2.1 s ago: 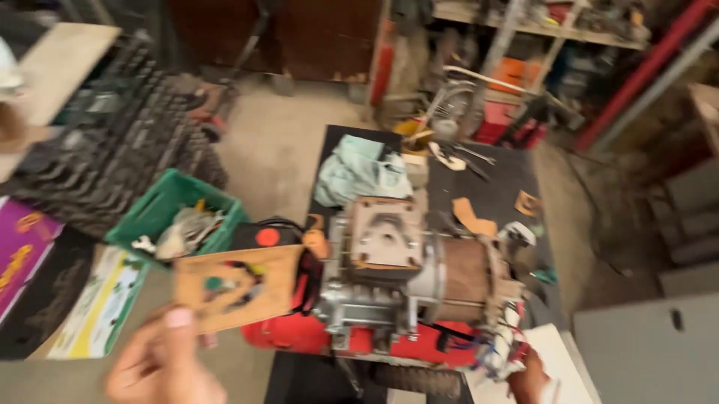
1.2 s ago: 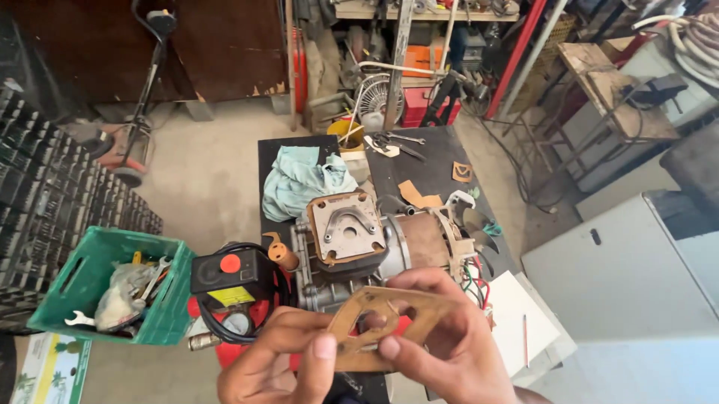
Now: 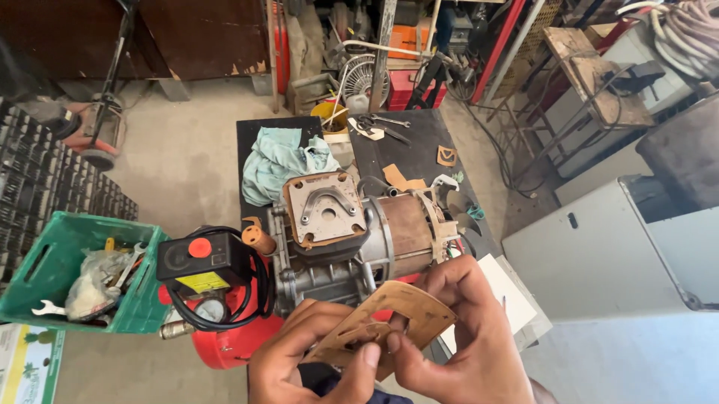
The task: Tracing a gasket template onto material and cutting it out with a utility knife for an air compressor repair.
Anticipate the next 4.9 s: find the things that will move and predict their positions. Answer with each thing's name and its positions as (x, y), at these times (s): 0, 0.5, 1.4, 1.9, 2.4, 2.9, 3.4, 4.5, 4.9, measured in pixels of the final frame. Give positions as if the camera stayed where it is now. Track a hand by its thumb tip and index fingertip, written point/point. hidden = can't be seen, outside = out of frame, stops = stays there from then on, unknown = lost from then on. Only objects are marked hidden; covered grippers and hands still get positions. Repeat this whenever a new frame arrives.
brown cardboard gasket with cutouts: (382, 327) (389, 337) (395, 345) (393, 347) (398, 341) (394, 342) (391, 340) (368, 289) (327, 205)
left hand: (371, 334)/(371, 334) (381, 344)/(387, 344) (381, 355)/(377, 336) (383, 345)/(378, 348) (373, 348)/(369, 334) (382, 349)/(378, 348) (370, 341)/(370, 347) (365, 325)/(346, 323) (313, 252)/(321, 242)
right hand: (390, 336)/(428, 303) (390, 348)/(429, 313) (404, 354)/(433, 324) (402, 359)/(432, 323) (397, 354)/(429, 327) (395, 357)/(427, 317) (391, 356)/(413, 312) (412, 330)/(420, 312) (387, 237)/(368, 228)

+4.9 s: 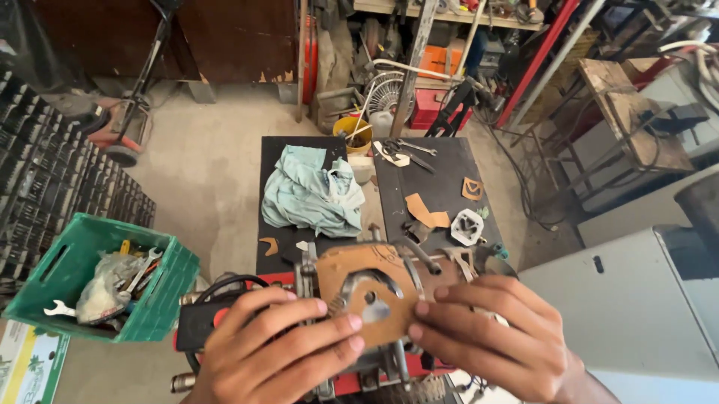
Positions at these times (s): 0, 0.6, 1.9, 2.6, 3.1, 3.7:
left hand: (352, 354)/(362, 342) (332, 341)/(357, 318) (344, 321)/(360, 300) (346, 310)/(362, 298) (338, 310)/(360, 293) (345, 316)/(355, 307)
right hand: (437, 343)/(414, 326) (405, 339)/(387, 332) (396, 333)/(379, 303) (389, 325)/(380, 309) (388, 326)/(382, 310) (404, 343)/(388, 324)

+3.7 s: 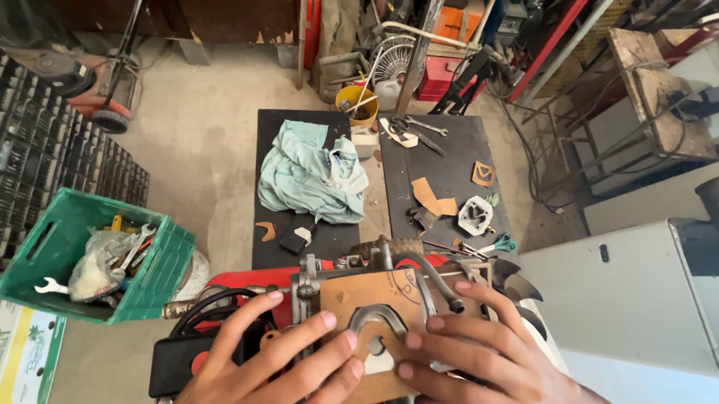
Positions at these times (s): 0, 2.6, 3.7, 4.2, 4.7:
brown cardboard gasket with cutouts: (373, 333) (274, 362) (356, 353) stops
left hand: (351, 366)/(363, 356) (262, 372)/(292, 274) (404, 396)/(346, 243) (223, 339)/(266, 305) outside/(346, 293)
right hand: (418, 392)/(400, 372) (482, 241)/(487, 229) (473, 240)/(486, 209) (471, 246)/(484, 212) (468, 243)/(478, 212)

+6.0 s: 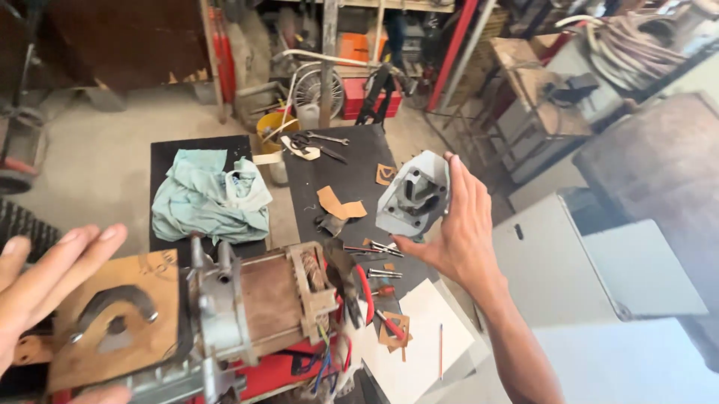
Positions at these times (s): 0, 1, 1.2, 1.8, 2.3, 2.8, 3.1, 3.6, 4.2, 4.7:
brown cardboard gasket with cutouts: (118, 320) (118, 320) (118, 320) (118, 320) (118, 320) (118, 320) (118, 312) (129, 299) stops
gray metal cylinder head: (415, 195) outside (33, 226) (109, 263) (111, 291) (229, 176) (360, 232) (336, 277) (332, 284) (337, 281)
left hand: (115, 375)/(117, 241) outside outside outside outside outside outside/(87, 336) (28, 353)/(77, 342) (22, 355)/(73, 342) (33, 355)/(87, 337)
right hand: (393, 239)/(453, 160) (91, 316)/(113, 177) (180, 204)/(175, 197) (212, 249)/(199, 218) (203, 264)/(193, 239) (279, 253)/(253, 218) (391, 285)/(372, 269) (382, 320)/(356, 310) (380, 324)/(353, 325) (384, 320)/(360, 321)

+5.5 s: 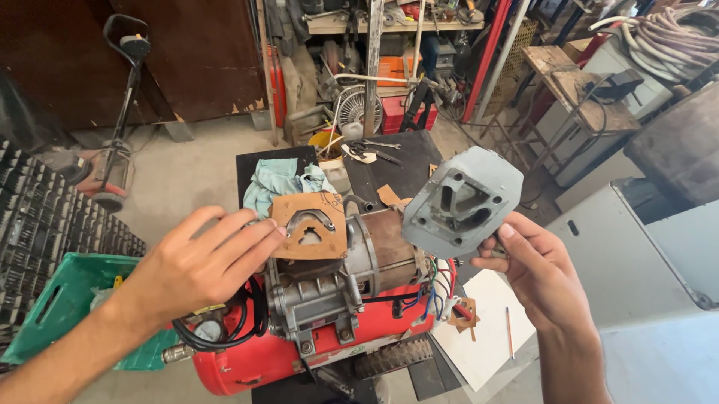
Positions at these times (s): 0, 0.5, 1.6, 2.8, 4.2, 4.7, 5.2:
brown cardboard gasket with cutouts: (308, 227) (310, 223) (418, 336) outside outside outside outside
gray metal cylinder head: (463, 203) (461, 200) (409, 317) outside outside outside outside
left hand: (263, 241)/(278, 234) (268, 239)/(289, 229) (392, 308)/(372, 318) outside outside outside outside
right hand: (502, 228)/(476, 226) (499, 226)/(472, 219) (464, 332)/(436, 326) outside outside outside outside

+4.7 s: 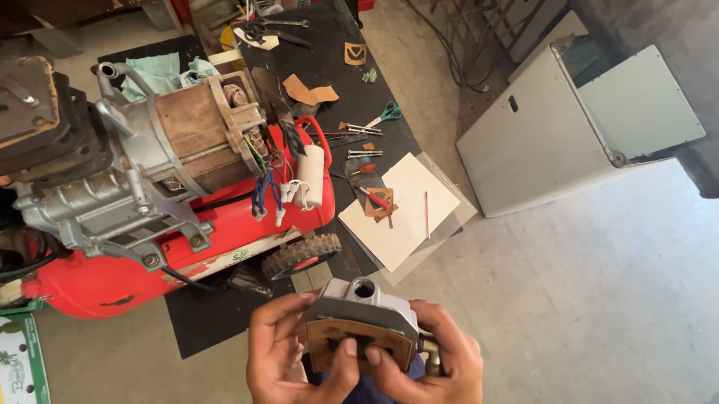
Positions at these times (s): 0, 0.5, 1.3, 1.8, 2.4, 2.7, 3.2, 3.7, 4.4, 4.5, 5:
brown cardboard gasket with cutouts: (361, 346) (364, 343) (367, 347) (356, 355) (320, 352) (307, 349) (325, 357) (459, 332) (530, 283) (531, 269) hidden
gray metal cylinder head: (363, 325) (366, 322) (366, 331) (354, 339) (320, 341) (308, 340) (326, 347) (460, 325) (526, 277) (528, 259) (507, 178)
left hand: (354, 338)/(311, 300) (353, 335)/(318, 296) (352, 346)/(319, 303) (352, 361)/(314, 303) (312, 357)/(293, 303) (299, 345)/(290, 300) (333, 353)/(334, 311) (465, 332)/(452, 294) (538, 278)/(507, 254) (538, 269)/(510, 247) (516, 191)/(500, 174)
right hand: (369, 348)/(391, 315) (372, 344)/(395, 316) (380, 336)/(385, 313) (366, 345)/(371, 320) (347, 321)/(335, 317) (336, 319)/(324, 321) (352, 336)/(343, 330) (500, 339)/(481, 306) (554, 259)/(536, 261) (561, 248)/(537, 241) (544, 171)/(521, 168)

